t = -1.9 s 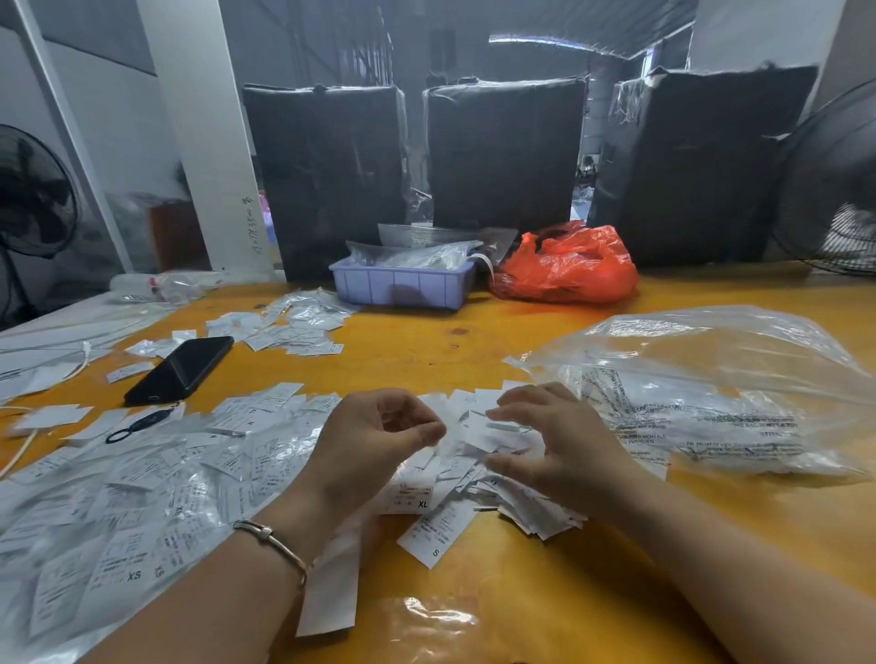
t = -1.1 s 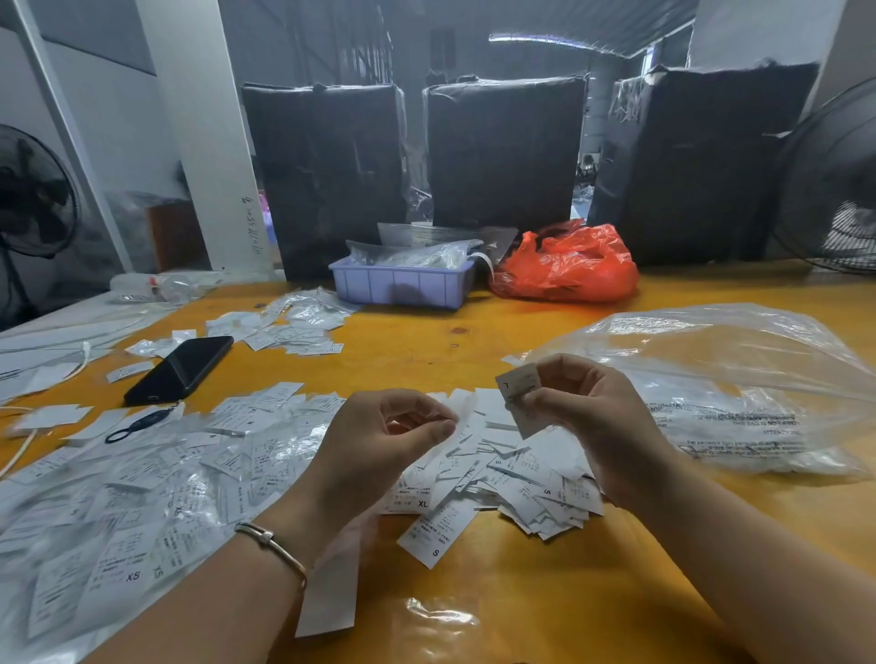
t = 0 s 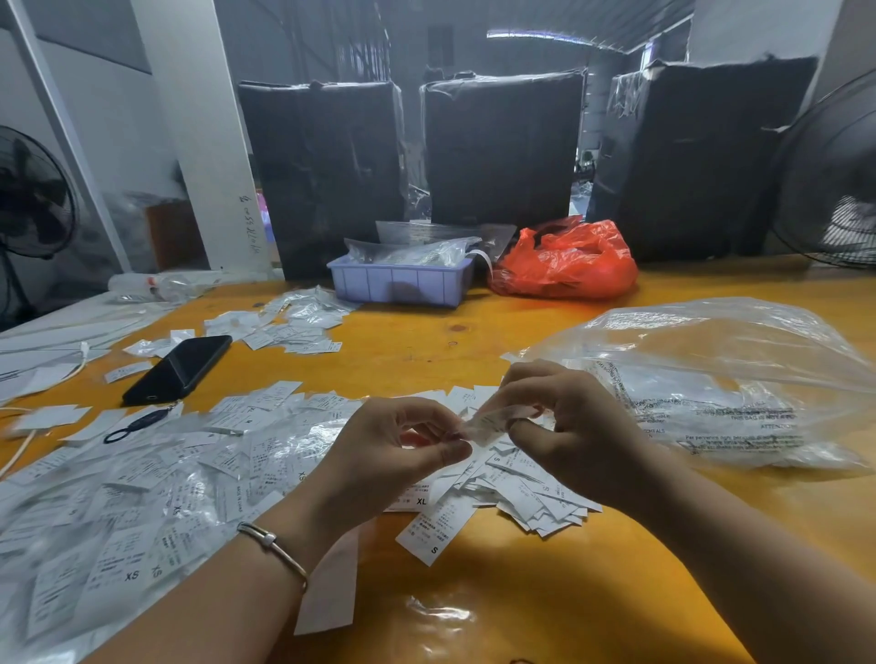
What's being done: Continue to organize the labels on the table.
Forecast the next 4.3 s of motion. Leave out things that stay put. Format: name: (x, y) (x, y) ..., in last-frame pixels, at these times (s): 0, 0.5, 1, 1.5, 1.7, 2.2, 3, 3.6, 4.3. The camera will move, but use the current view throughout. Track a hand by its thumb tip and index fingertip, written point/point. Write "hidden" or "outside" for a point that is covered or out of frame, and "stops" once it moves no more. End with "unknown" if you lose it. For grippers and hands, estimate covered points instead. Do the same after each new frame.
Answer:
white size L label: (495, 422) (480, 424) (467, 454) (463, 451) (463, 444) (470, 447) (466, 451) (427, 427) hidden
small clear plastic sleeve: (469, 442) (462, 456) (464, 457) (462, 451) (461, 445) (470, 448) (466, 452) (428, 427) hidden
left hand: (470, 450)/(472, 443) (470, 447)/(471, 434) (463, 448)/(471, 414) (465, 435)/(470, 410) (468, 449)/(472, 401) (446, 438)/(466, 400) (451, 444)/(463, 418) (407, 409)/(427, 385) (351, 419)/(382, 406)
right hand: (509, 421)/(474, 419) (498, 401)/(480, 388) (486, 423)/(468, 415) (477, 441)/(470, 411) (481, 431)/(474, 404) (488, 423)/(472, 410) (487, 420)/(475, 397) (548, 399)/(532, 392) (646, 394)/(641, 396)

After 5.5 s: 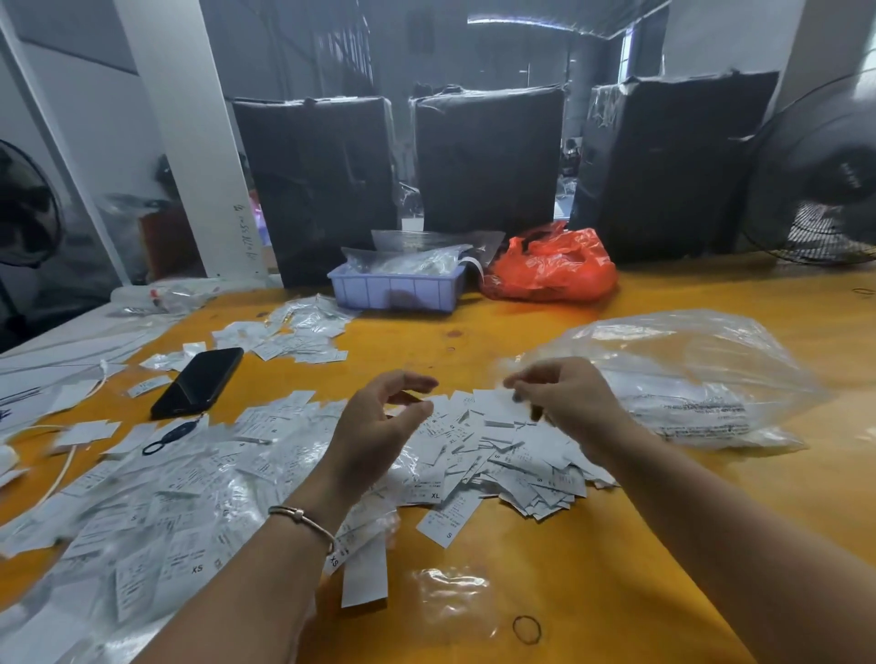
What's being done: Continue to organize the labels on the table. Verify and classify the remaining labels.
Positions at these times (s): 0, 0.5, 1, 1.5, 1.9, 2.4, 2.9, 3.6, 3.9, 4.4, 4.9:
white size S label: hidden hidden hidden (504, 438) (495, 409) (515, 398) (507, 405) (495, 433) (480, 408) (469, 418) (458, 467)
small clear plastic sleeve: (504, 381) (463, 436) hidden hidden hidden hidden (457, 441) (467, 460) (461, 457) (457, 458) (457, 470)
left hand: (431, 402)/(439, 379) (448, 435)/(452, 427) (441, 429)/(446, 424) (447, 433)/(456, 429) (453, 440)/(453, 433) (462, 439)/(460, 437) (467, 438)/(464, 432) (478, 457)/(478, 450) (476, 449)/(478, 438) (480, 442)/(474, 446) (472, 441)/(473, 441)
right hand: (515, 384)/(506, 388) (508, 422)/(489, 408) (491, 434)/(491, 431) (502, 415)/(493, 413) (504, 411)/(506, 367) (514, 396)/(520, 382) (499, 414)/(493, 414) (505, 422)/(482, 432) (503, 397)/(502, 385) (493, 404)/(486, 372) (473, 430)/(462, 421)

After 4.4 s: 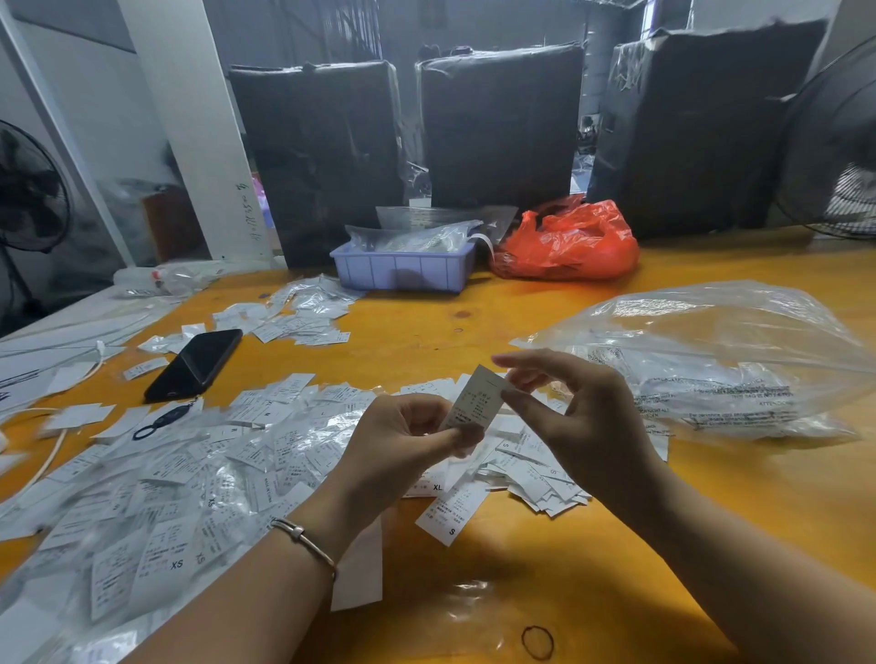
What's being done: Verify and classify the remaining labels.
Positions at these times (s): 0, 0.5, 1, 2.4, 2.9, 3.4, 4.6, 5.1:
white size S label: (474, 404) (461, 458) (391, 415) hidden hidden hidden hidden hidden
white size L label: hidden hidden hidden hidden hidden hidden (515, 401) (500, 448)
small clear plastic sleeve: (460, 448) (460, 461) (393, 419) hidden hidden hidden hidden hidden
small clear plastic sleeve: hidden hidden hidden (551, 384) (486, 430) (464, 427) (463, 424) (468, 419)
left hand: (486, 430)/(479, 435) (477, 429)/(479, 429) (381, 382)/(407, 384) (432, 411)/(443, 387) (485, 438)/(483, 398) (453, 418)/(451, 425) (455, 417)/(461, 409) (456, 411)/(454, 399)
right hand: (501, 388)/(493, 352) (478, 417)/(466, 407) (571, 381)/(560, 373) (565, 386)/(557, 383) (503, 435)/(500, 430) (523, 408)/(520, 387) (524, 388)/(528, 356) (466, 439)/(471, 426)

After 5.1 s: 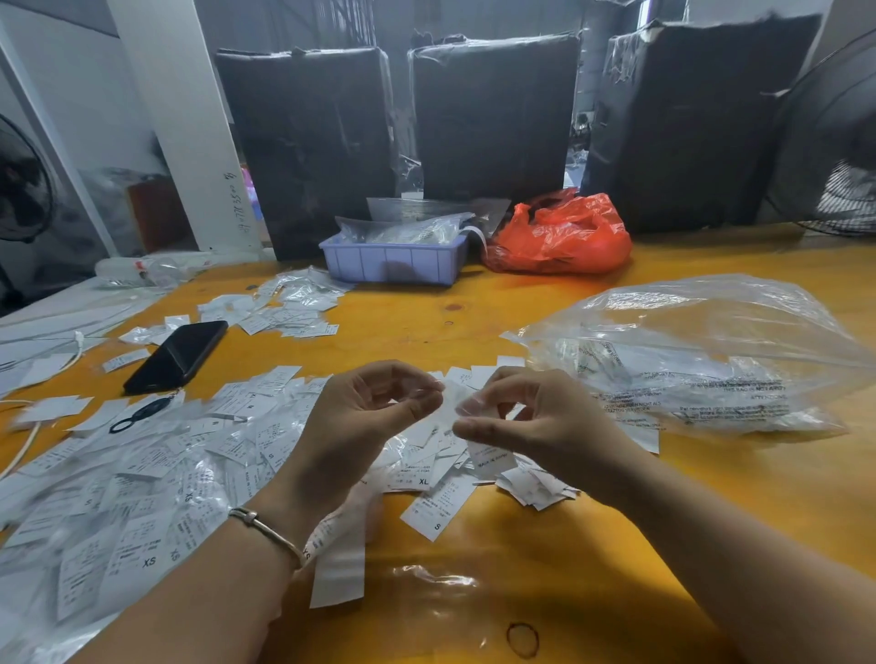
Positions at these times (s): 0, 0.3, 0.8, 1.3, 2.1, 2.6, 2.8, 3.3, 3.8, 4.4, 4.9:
white size L label: (487, 441) (499, 439) (507, 384) (504, 360) (500, 384) (493, 413) (479, 395) (478, 402) (450, 423) (440, 449) hidden
small clear plastic sleeve: (454, 411) (461, 434) (456, 438) (459, 429) (454, 432) (460, 455) (454, 448) (451, 445) (441, 440) (439, 452) hidden
left hand: (442, 403)/(441, 391) (461, 445)/(456, 438) (459, 430)/(445, 424) (461, 430)/(442, 424) (464, 438)/(451, 415) (473, 446)/(466, 438) (464, 429)/(455, 429) (463, 425)/(453, 424) (457, 421)/(453, 417) (458, 425)/(454, 423) (356, 387)/(366, 391)
right hand: (452, 431)/(458, 419) (470, 409)/(467, 408) (515, 385)/(501, 321) (515, 368)/(523, 358) (520, 380)/(523, 376) (501, 414)/(495, 408) (500, 381)/(492, 359) (500, 380)/(501, 375) (481, 402)/(478, 386) (470, 416)/(461, 405) (624, 363)/(602, 337)

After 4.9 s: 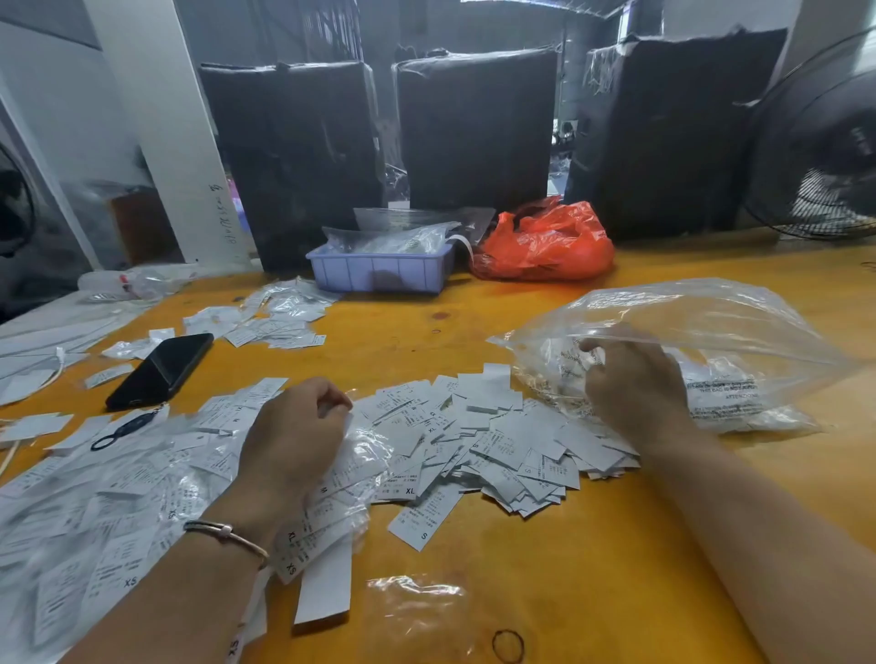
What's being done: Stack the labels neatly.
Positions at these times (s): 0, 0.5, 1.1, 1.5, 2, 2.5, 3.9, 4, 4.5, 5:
white size S label: hidden hidden hidden hidden hidden hidden hidden hidden (502, 417) (474, 372)
small clear plastic sleeve: hidden hidden (536, 367) (453, 421) (416, 405) (422, 413) (421, 435) (422, 435) (425, 434) (435, 433)
left hand: (342, 398)/(352, 401) (346, 401)/(355, 396) (395, 402)/(396, 389) (450, 437)/(452, 399) (422, 412)/(405, 423) (409, 423)/(413, 410) (414, 423)/(412, 427) (417, 425)/(413, 427) (421, 422)/(418, 427) (437, 427)/(422, 418)
right hand: (605, 367)/(584, 343) (630, 379)/(627, 382) (553, 370)/(544, 370) (472, 427)/(471, 426) (496, 459)/(493, 423) (495, 426)/(499, 433) (480, 461)/(483, 446) (484, 462)/(485, 450) (512, 395)/(498, 393) (482, 382)/(487, 313)

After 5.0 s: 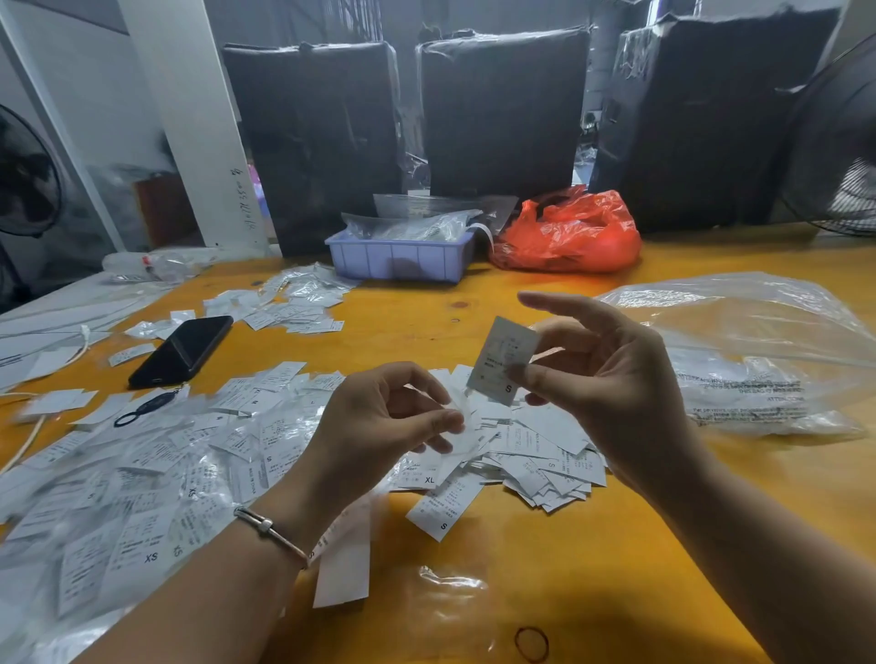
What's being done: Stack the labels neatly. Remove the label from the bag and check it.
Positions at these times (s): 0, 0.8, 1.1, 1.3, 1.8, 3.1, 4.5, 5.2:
white size S label: (502, 360) (501, 358) (489, 370) (487, 376) (501, 387) (502, 429) (501, 386) (482, 418)
small clear plastic sleeve: (458, 422) (465, 424) (474, 439) (475, 439) (469, 445) stops
left hand: (462, 416)/(445, 406) (475, 432)/(459, 391) (485, 443)/(479, 396) (486, 446)/(479, 404) (482, 445)/(474, 413) (476, 426)/(471, 425) stops
right hand: (510, 371)/(518, 298) (514, 363)/(526, 283) (500, 375)/(496, 320) (500, 380)/(491, 334) (517, 383)/(500, 358) (486, 408)/(491, 416) (514, 369)/(502, 345) (501, 391)/(491, 380)

